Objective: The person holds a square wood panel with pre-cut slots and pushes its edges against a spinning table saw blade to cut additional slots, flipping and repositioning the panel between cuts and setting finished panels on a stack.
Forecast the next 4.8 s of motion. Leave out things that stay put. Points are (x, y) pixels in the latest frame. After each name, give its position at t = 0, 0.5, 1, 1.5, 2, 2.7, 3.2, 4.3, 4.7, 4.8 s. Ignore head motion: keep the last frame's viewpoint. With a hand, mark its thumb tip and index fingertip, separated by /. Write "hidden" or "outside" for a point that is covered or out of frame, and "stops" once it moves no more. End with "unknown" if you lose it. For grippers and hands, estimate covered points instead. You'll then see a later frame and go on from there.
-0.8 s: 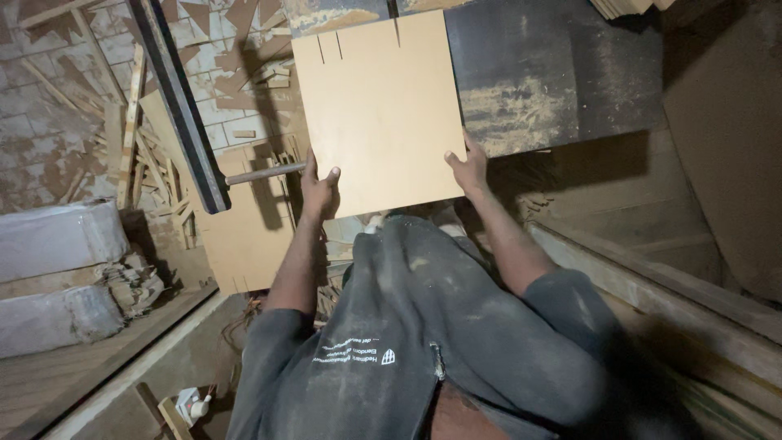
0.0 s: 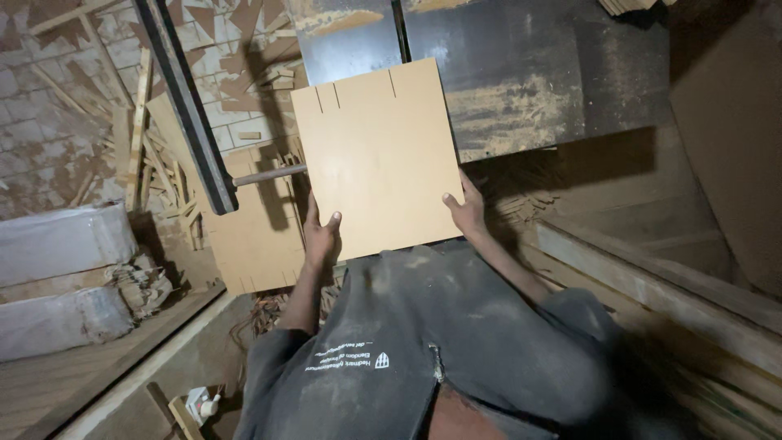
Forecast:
square slotted wood panel: (380, 159) (369, 123) (375, 155) (389, 140) (343, 118) (449, 138) (474, 144) (473, 104) (471, 97) (475, 118)
left hand: (341, 212)/(316, 183) (332, 177)/(305, 146) (337, 208)/(311, 180) (334, 225)/(326, 180) (290, 196)/(220, 223) (399, 182)/(371, 153) (430, 190)/(408, 162) (429, 149)/(404, 119) (429, 142)/(401, 112) (430, 158)/(404, 130)
right hand: (442, 191)/(453, 160) (432, 154)/(444, 123) (437, 188)/(452, 158) (369, 126)/(352, 113) (439, 91)/(446, 87) (508, 156)/(528, 129) (529, 159)/(544, 130) (527, 117)/(544, 86) (528, 114)/(546, 83) (530, 133)/(547, 104)

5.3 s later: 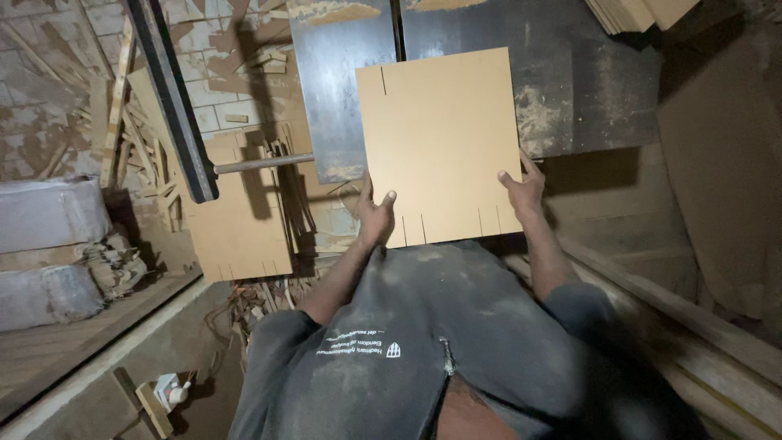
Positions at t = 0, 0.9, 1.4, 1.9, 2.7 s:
square slotted wood panel: (441, 149) (437, 127) (384, 165) (376, 140) (374, 169)
left hand: (394, 191)/(371, 162) (390, 168)/(362, 140) (340, 203)/(319, 177) (332, 181)/(309, 151) (327, 212)/(305, 183)
right hand: (495, 166)/(513, 138) (491, 147)/(511, 117) (442, 182)/(457, 155) (436, 157)/(450, 131) (429, 185)/(442, 158)

